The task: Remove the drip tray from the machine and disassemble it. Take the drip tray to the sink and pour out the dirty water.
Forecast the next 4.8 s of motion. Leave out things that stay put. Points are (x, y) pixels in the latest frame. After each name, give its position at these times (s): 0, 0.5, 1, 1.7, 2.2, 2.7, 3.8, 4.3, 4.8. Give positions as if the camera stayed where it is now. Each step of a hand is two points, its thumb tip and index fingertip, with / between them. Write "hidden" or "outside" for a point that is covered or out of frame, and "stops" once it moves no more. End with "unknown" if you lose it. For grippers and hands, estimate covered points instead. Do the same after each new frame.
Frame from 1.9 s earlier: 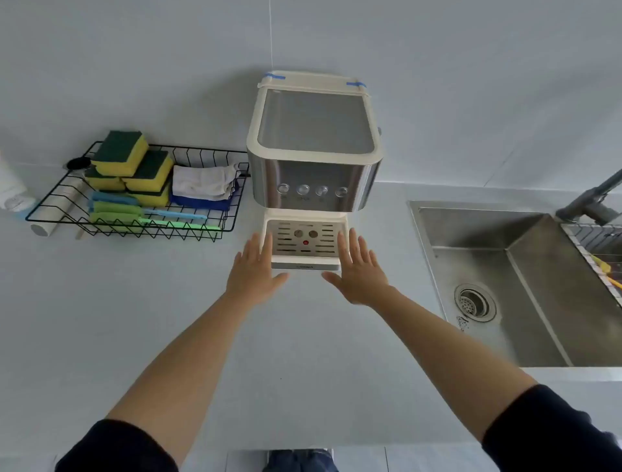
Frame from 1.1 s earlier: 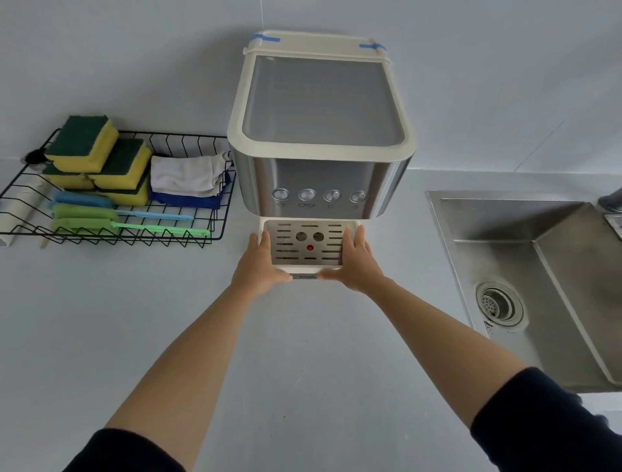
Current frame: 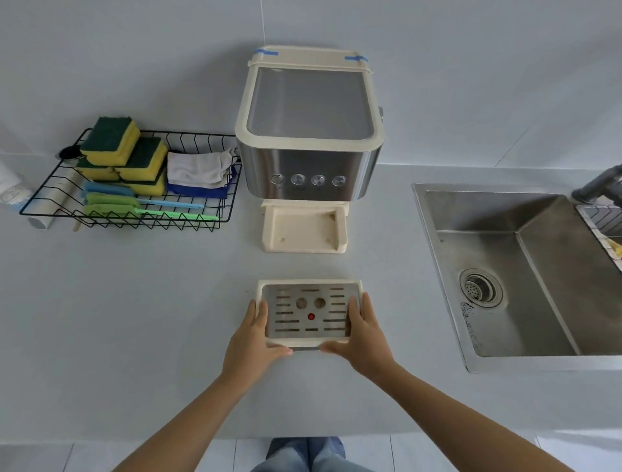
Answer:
slotted metal drip grate: (310, 310) (309, 321) (309, 322) (326, 305) (390, 268) stops
left hand: (294, 345)/(263, 294) (293, 351)/(263, 298) (306, 340)/(306, 302) (325, 324)/(324, 290) (388, 283)/(382, 258) (384, 288)/(376, 268) (289, 314)/(258, 266) (286, 345)/(272, 287) (293, 339)/(268, 276)
right hand: (316, 345)/(344, 290) (320, 351)/(351, 296) (318, 345)/(314, 308) (335, 327)/(333, 293) (401, 289)/(397, 263) (398, 289)/(392, 265) (336, 326)/(360, 275) (324, 340)/(367, 285) (328, 343)/(366, 290)

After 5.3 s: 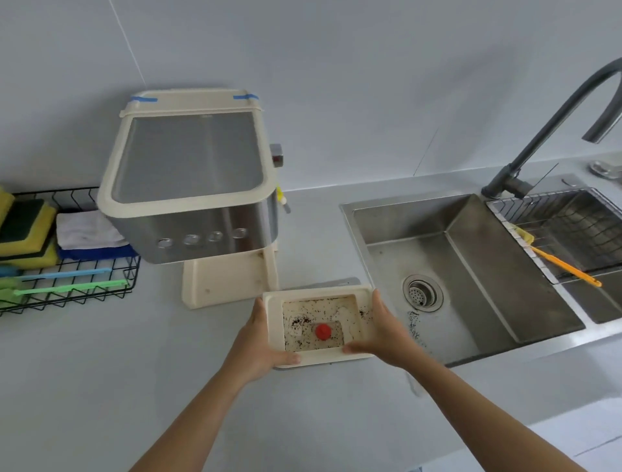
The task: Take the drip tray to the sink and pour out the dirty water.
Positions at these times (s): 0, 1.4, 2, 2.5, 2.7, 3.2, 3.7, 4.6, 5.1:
cream plastic drip tray with red float: (321, 326) (473, 264) (468, 249) (465, 229) (473, 224) (494, 220) (491, 235) (496, 237) (500, 243)
left hand: (302, 357)/(273, 296) (445, 252)/(420, 233) (443, 233)/(431, 221) (442, 213)/(428, 198) (447, 208)/(441, 195) (472, 209)/(463, 194) (480, 213)/(469, 209) (493, 189)/(457, 207) (507, 213)/(461, 233)
right hand: (338, 346)/(373, 283) (504, 285)/(499, 246) (497, 257)/(489, 243) (550, 235)/(547, 222) (559, 246)/(563, 233) (539, 248)/(534, 220) (521, 260)/(505, 244) (521, 242)/(511, 261) (519, 235)/(527, 259)

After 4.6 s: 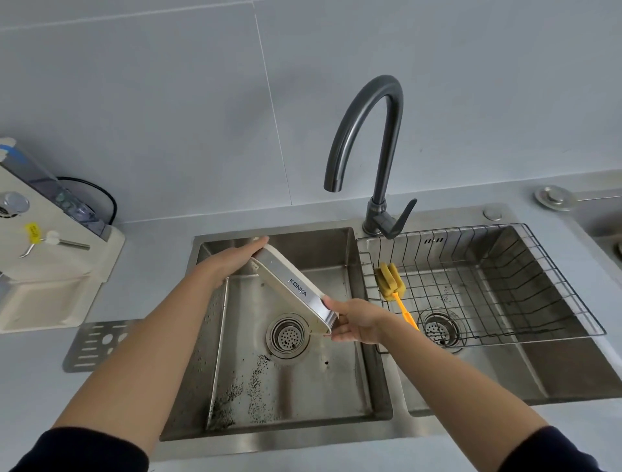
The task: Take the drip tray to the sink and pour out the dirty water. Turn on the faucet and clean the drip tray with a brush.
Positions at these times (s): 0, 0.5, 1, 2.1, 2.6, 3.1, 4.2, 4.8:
cream plastic drip tray with red float: (294, 289) (298, 297) (300, 299) (303, 257) (302, 249) (301, 254) (293, 275) (286, 273)
yellow sponge brush with orange handle: (400, 305) (400, 305) (400, 305) (400, 305) (400, 305) (400, 305) (402, 310) (401, 282)
left hand: (270, 235)/(262, 250) (282, 265)/(266, 280) (270, 269)/(264, 284) (263, 250)/(262, 245) (261, 243)/(260, 236) (259, 247)/(257, 242) (251, 268)/(251, 256) (243, 267)/(241, 256)
right hand: (319, 298)/(318, 319) (326, 289)/(331, 318) (326, 285)/(337, 312) (405, 186)/(417, 200) (405, 211)/(398, 210) (407, 213)/(403, 208) (409, 316)/(411, 323) (416, 305)/(409, 305)

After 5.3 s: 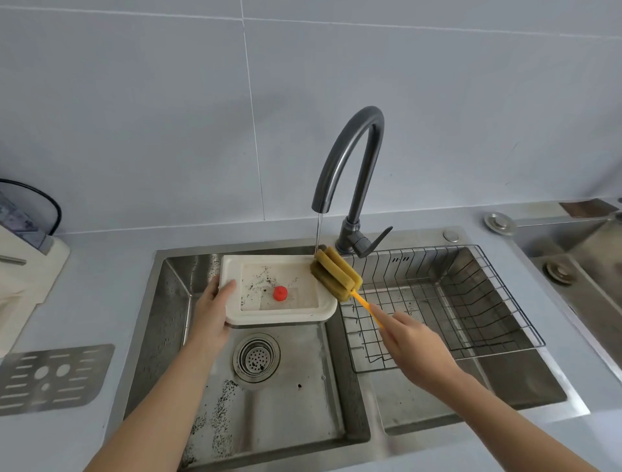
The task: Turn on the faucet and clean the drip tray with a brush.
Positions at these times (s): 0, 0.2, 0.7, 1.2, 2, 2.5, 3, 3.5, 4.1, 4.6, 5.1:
cream plastic drip tray with red float: (278, 289) (281, 284) (297, 285) (317, 291) (323, 274) (320, 274) (294, 275) (282, 267) (286, 281) (323, 297) (334, 297)
yellow sponge brush with orange handle: (358, 297) (361, 319) (364, 286) (362, 290) (335, 272) (321, 272) (304, 281) (311, 278) (346, 279) (352, 282) (341, 273)
left hand: (236, 281)/(232, 267) (240, 278)/(235, 263) (256, 276)/(255, 263) (276, 285)/(275, 274) (285, 261)/(286, 245) (281, 253)/(285, 238) (260, 252)/(258, 235) (242, 249)/(237, 233) (246, 265)/(245, 252) (281, 275)/(285, 269) (293, 270)/(300, 266)
right hand: (380, 323)/(365, 295) (386, 345)/(369, 315) (389, 309)/(374, 284) (405, 323)/(379, 282) (379, 297)/(348, 262) (355, 292)/(328, 269) (342, 280)/(308, 271) (360, 268)/(314, 263) (393, 279)/(353, 267) (396, 284)/(358, 270) (376, 278)/(349, 267)

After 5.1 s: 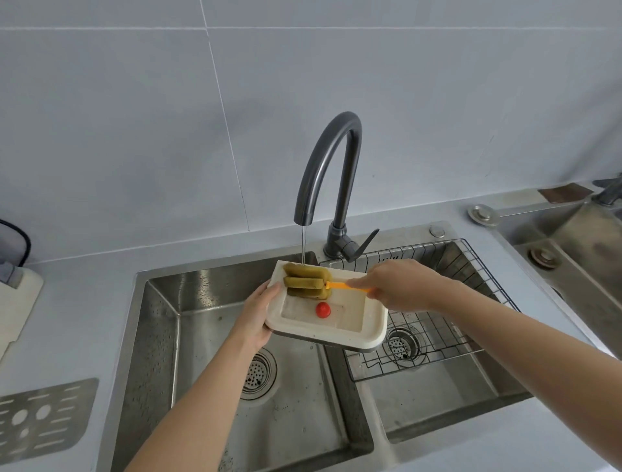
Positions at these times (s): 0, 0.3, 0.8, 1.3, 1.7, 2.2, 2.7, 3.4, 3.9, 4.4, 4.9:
cream plastic drip tray with red float: (326, 307) (318, 301) (309, 293) (298, 291) (278, 283) (270, 274) (260, 269) (291, 256) (272, 268) (258, 283) (254, 278)
yellow sponge brush with orange handle: (330, 284) (320, 300) (320, 279) (309, 267) (322, 271) (330, 296) (338, 281) (333, 283) (355, 280) (353, 261) (336, 288)
left hand: (281, 283)/(288, 277) (273, 275)/(279, 269) (264, 270)/(267, 259) (256, 271)/(256, 261) (238, 272)/(230, 258) (234, 263)/(220, 242) (231, 254)/(212, 250) (263, 249)/(250, 253) (237, 259)/(227, 261) (217, 272)/(208, 264) (209, 269)/(200, 257)
right hand: (366, 285)/(338, 276) (356, 299)/(326, 292) (353, 275)/(324, 267) (347, 270)/(315, 254) (360, 275)/(333, 262) (362, 295)/(345, 298) (369, 286)/(343, 277) (367, 300)/(342, 277) (388, 288)/(364, 269) (377, 273)/(356, 256) (366, 299)/(344, 281)

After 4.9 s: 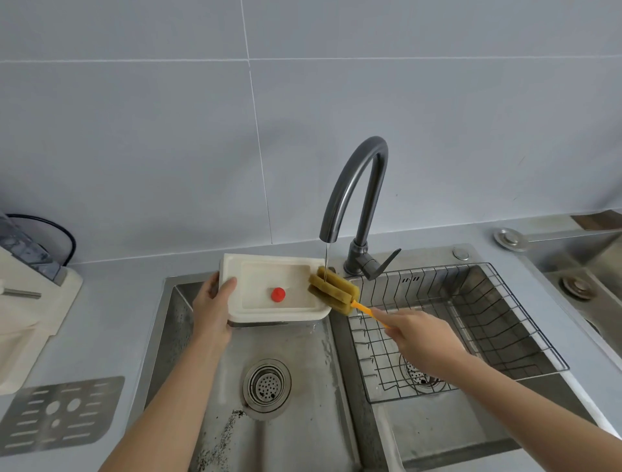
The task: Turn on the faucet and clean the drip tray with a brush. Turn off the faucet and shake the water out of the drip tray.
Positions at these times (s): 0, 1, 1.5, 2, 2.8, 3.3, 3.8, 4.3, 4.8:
cream plastic drip tray with red float: (276, 290) (304, 302) (312, 310) (307, 317) (302, 309) (299, 306) (284, 302) (283, 310) (281, 323)
yellow sponge brush with orange handle: (357, 306) (409, 322) (389, 326) (388, 347) (389, 352) stops
left hand: (234, 279)/(227, 267) (259, 296)/(260, 291) (268, 308)/(270, 311) (267, 313)/(266, 315) (262, 304)/(261, 307) (258, 300)/(258, 302) (236, 295)/(242, 289) (261, 345)/(250, 291) (257, 323)/(239, 308)
right hand: (386, 319)/(365, 299) (425, 335)/(411, 326) (404, 351)/(391, 326) (385, 362)/(386, 337) (366, 281)/(396, 248) (361, 272)/(393, 243) (314, 340)/(317, 274) (315, 336)/(314, 290) (314, 333)/(319, 320)

